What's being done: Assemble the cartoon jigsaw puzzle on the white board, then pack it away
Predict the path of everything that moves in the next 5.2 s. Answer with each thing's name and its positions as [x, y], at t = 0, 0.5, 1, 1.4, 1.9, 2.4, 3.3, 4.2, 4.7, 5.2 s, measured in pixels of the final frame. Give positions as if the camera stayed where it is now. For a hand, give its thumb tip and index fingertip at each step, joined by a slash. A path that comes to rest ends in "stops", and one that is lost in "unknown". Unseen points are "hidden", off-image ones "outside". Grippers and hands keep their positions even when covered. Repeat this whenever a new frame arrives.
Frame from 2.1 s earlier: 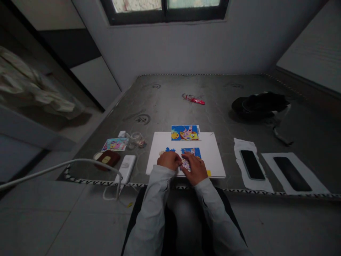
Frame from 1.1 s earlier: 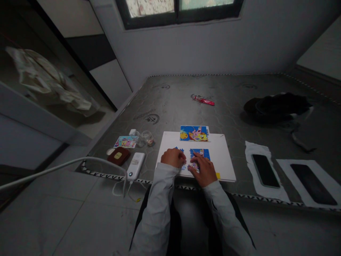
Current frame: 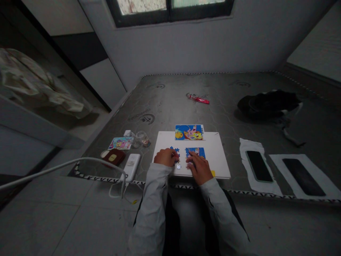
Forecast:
left hand: [177, 159]/[178, 158] [182, 150]/[184, 147] [185, 149]/[186, 149] [177, 147]/[178, 147] [187, 153]/[187, 151] [177, 151]/[178, 149] [187, 159]/[187, 156] [186, 156]/[186, 156] [179, 152]/[181, 152] [176, 154]/[175, 152]
right hand: [190, 164]/[187, 162] [190, 164]/[187, 162] [190, 165]/[189, 155] [190, 164]/[189, 155] [190, 165]/[189, 155] [190, 164]/[189, 155] [189, 164]/[190, 154] [189, 164]/[190, 154] [190, 163]/[190, 154] [194, 162]/[189, 159]

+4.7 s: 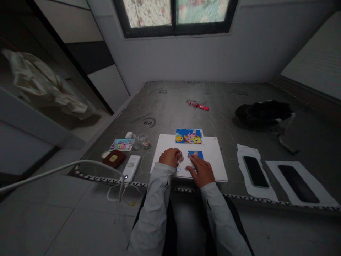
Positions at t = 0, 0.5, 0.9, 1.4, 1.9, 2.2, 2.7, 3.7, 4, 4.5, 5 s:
blue jigsaw piece: hidden hidden hidden hidden hidden hidden hidden hidden [175, 151] [189, 154] [189, 155]
left hand: [179, 154]/[181, 154] [176, 157]/[175, 154] [182, 163]/[180, 159] [185, 157]/[183, 153] [188, 169]/[188, 165] [187, 167]/[189, 164] [190, 170]/[189, 165] [180, 160]/[178, 157] [176, 153]/[176, 152] [190, 159]/[189, 153] [188, 156]/[189, 153]
right hand: [189, 166]/[189, 157] [193, 165]/[189, 161] [192, 164]/[188, 161] [193, 164]/[189, 157] [196, 165]/[191, 156] stops

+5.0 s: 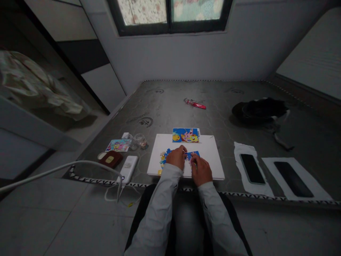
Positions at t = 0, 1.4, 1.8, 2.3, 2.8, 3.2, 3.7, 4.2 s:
left hand: [185, 155]/[185, 152] [182, 156]/[183, 155] [184, 153]/[185, 150] [187, 156]/[189, 154] [188, 158]/[188, 157] [176, 157]/[177, 153] [190, 156]/[189, 155] [190, 154]/[189, 154]
right hand: [194, 163]/[190, 159] [193, 163]/[190, 160] [193, 162]/[190, 160] [194, 163]/[190, 159] [194, 163]/[191, 157] [194, 163]/[190, 157] [198, 163]/[195, 158] [196, 163]/[196, 154]

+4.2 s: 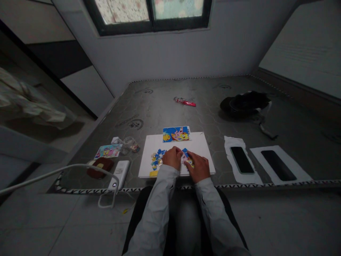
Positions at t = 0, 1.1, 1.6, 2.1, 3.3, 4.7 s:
left hand: [181, 152]/[180, 152] [185, 155]/[184, 151] [185, 155]/[185, 150] [186, 154]/[184, 150] [186, 156]/[185, 154] [174, 156]/[174, 154]

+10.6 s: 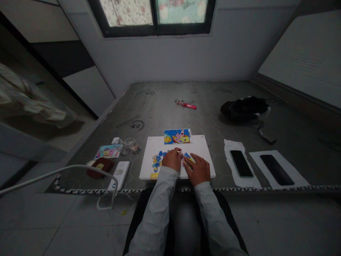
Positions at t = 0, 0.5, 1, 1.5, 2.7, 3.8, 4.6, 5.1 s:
yellow jigsaw piece: hidden hidden hidden [184, 158] [185, 160] [185, 158] [190, 156] [193, 158]
left hand: [181, 154]/[181, 152] [183, 158]/[182, 156] [172, 156]/[172, 155] [184, 157]/[183, 154] [183, 156]/[184, 155] [184, 157]/[185, 155] [186, 157]/[189, 155] [187, 156]/[188, 152]
right hand: [186, 164]/[185, 157] [186, 163]/[188, 155] [186, 164]/[188, 154] [186, 164]/[187, 158] [186, 164]/[188, 165] [185, 164]/[188, 163] [189, 160]/[190, 159] [193, 159]/[193, 159]

